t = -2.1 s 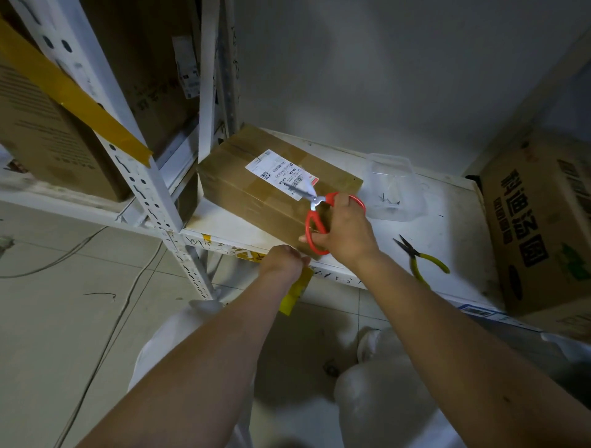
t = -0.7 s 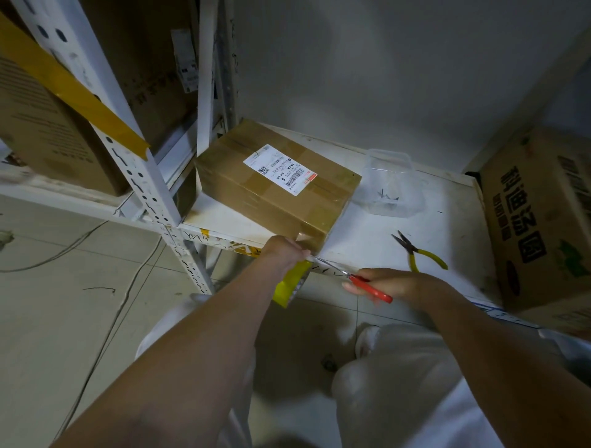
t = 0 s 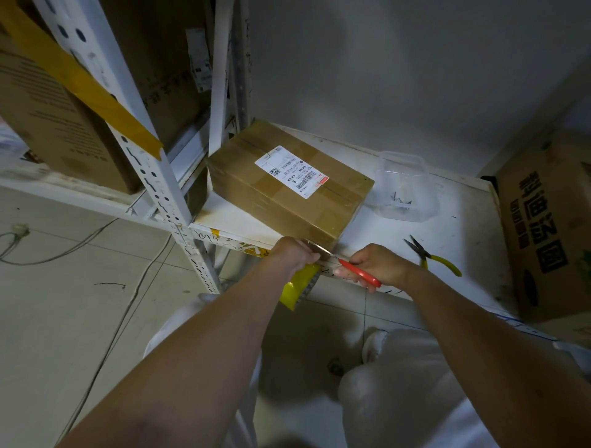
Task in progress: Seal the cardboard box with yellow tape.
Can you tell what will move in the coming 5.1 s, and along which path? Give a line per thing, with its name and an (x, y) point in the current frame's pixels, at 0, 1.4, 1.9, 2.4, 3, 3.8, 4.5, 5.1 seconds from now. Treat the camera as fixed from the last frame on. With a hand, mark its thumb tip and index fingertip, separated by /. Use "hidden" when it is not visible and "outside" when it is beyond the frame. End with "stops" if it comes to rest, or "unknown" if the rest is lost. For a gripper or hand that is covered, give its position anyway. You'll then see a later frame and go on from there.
red-handled scissors: (345, 264) (370, 252) (386, 265) stops
yellow tape roll: (299, 285) (278, 296) (280, 295) (280, 273) (295, 239) (222, 207) (213, 197) (230, 209)
left hand: (317, 256)/(309, 253) (296, 261)/(283, 260) (298, 258)/(287, 258) (286, 244)/(283, 241) (280, 211)/(276, 209) (218, 192)/(219, 187) (219, 181)/(218, 173) (222, 190)/(220, 181)
right hand: (332, 273)/(340, 279) (381, 245)/(391, 249) (310, 231)/(328, 203) (327, 229)/(327, 205) (358, 198)/(366, 190) (340, 237)/(321, 226) (325, 215)/(302, 201) (314, 221)/(294, 201)

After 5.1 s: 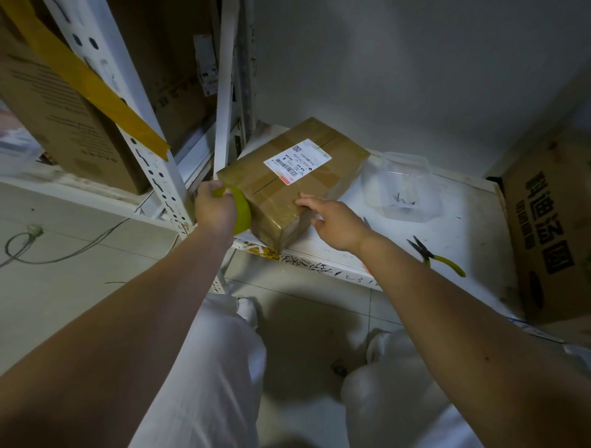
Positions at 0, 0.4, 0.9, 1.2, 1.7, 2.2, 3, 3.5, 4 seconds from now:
yellow tape roll: (235, 209) (242, 215) (241, 236) (267, 270) (296, 278) (299, 288) (292, 273) (302, 265) (302, 263)
left hand: (227, 190)/(225, 181) (232, 194)/(231, 185) (229, 206)/(235, 202) (275, 242)/(282, 240) (308, 255)/(314, 252) (316, 260)/(319, 258) (318, 241)/(295, 232) (321, 220)/(304, 221) (324, 222)/(307, 225)
right hand: (317, 220)/(297, 201) (275, 236)/(296, 203) (297, 229)/(305, 206) (320, 235)/(323, 209) (306, 231)/(314, 242) (315, 248)/(318, 251) (318, 207)/(319, 209) (319, 200)/(322, 204) (324, 201)/(326, 202)

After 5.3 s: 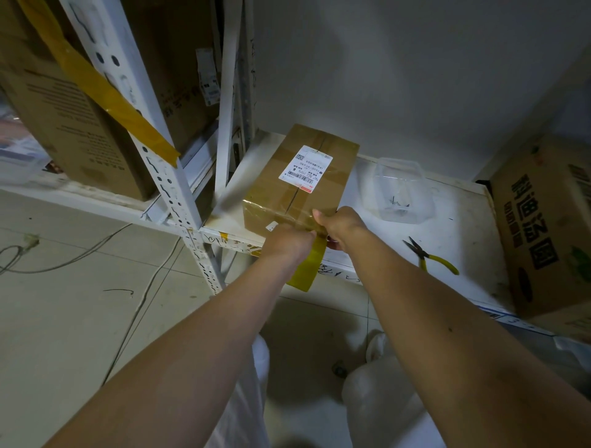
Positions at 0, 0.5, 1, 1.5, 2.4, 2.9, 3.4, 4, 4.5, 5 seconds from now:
red-handled scissors: hidden hidden (371, 244) (381, 259) (341, 255) (339, 260) (369, 267) (368, 254) (367, 241) (367, 241)
yellow tape roll: (307, 267) (301, 279) (300, 278) (298, 281) (295, 280) (292, 281) (283, 290) stops
left hand: (313, 229)/(311, 233) (311, 255)/(305, 248) (310, 250)/(306, 246) (316, 257)/(308, 251) (313, 253)/(304, 250) (312, 256)/(303, 250) (304, 266)/(287, 260) (305, 267)/(299, 262) stops
right hand: (311, 210)/(317, 220) (312, 205)/(323, 222) (374, 255)/(383, 253) (371, 263)/(378, 274) (335, 262)/(338, 267) (328, 269)/(347, 272) (359, 272)/(391, 278) (330, 222)/(334, 203) (313, 244)/(314, 207) (302, 241)/(313, 216)

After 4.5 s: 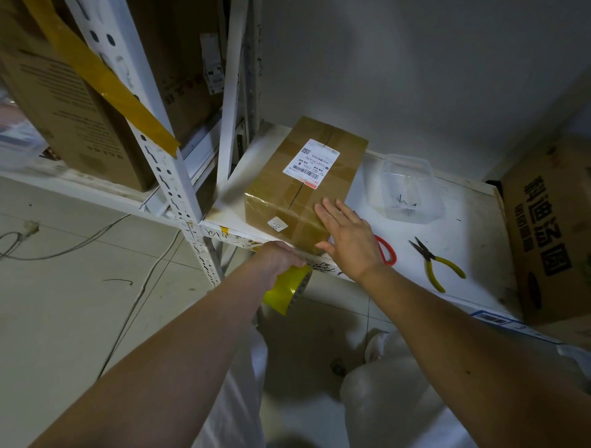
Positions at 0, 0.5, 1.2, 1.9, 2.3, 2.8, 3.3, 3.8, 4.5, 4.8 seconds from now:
small cardboard box with shipping label: (306, 182) (306, 182) (289, 187) (280, 185) (290, 179) (296, 180) (286, 178) stops
yellow tape roll: (287, 288) (287, 290) (258, 266) (250, 260) (235, 226) (249, 233) (284, 254) (306, 277) (321, 270) (309, 268)
left hand: (308, 263)/(302, 256) (308, 265)/(300, 258) (245, 234)/(245, 232) (226, 237)/(227, 232) (217, 221)/(218, 217) (235, 206)/(235, 203) (274, 226)/(280, 224) (316, 248)/(319, 249) (330, 263)/(322, 262) (328, 238)/(305, 234)
right hand: (317, 242)/(319, 203) (305, 239)/(318, 213) (292, 232)/(292, 211) (350, 172)/(370, 159) (360, 170)/(365, 171) (365, 214)/(367, 216) (352, 224)/(348, 221) (323, 254)/(326, 252) (333, 231)/(339, 238) (338, 209)/(342, 217)

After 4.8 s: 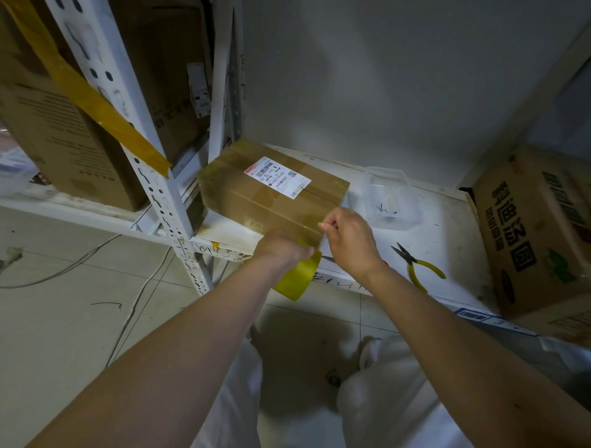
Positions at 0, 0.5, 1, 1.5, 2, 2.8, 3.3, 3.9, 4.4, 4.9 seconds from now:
left hand: (314, 247)/(292, 244) (312, 224)/(301, 233) (311, 228)/(300, 238) (309, 231)/(298, 239) (302, 248)/(296, 252) (305, 248)/(298, 251) (304, 252)/(301, 250) (304, 255)/(303, 251) (299, 255)/(299, 252) (307, 251)/(301, 251)
right hand: (322, 219)/(326, 226) (321, 201)/(327, 211) (318, 210)/(322, 215) (308, 213)/(333, 197) (311, 209)/(324, 208) (308, 212)/(315, 212) (307, 229)/(317, 229) (308, 236)/(325, 221) (366, 268)/(370, 254) (352, 271)/(364, 270)

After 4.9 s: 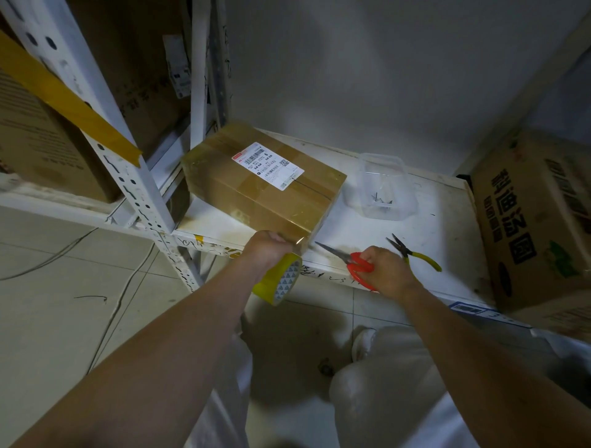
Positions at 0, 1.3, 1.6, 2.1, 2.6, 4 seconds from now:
red-handled scissors: (352, 261) (317, 263) (326, 276) (352, 242) (333, 262) (333, 262)
yellow tape roll: (278, 279) (274, 277) (265, 285) (267, 284) (260, 285) (259, 289)
left hand: (298, 245)/(291, 246) (291, 246)/(287, 246) (280, 253)/(276, 253) (280, 251)/(278, 251) (283, 250)/(272, 249) (270, 254)/(267, 252)
right hand: (345, 266)/(358, 264) (305, 268)/(329, 278) (319, 287)/(346, 279) (356, 246)/(369, 251) (292, 231)/(303, 201) (303, 240)/(297, 200)

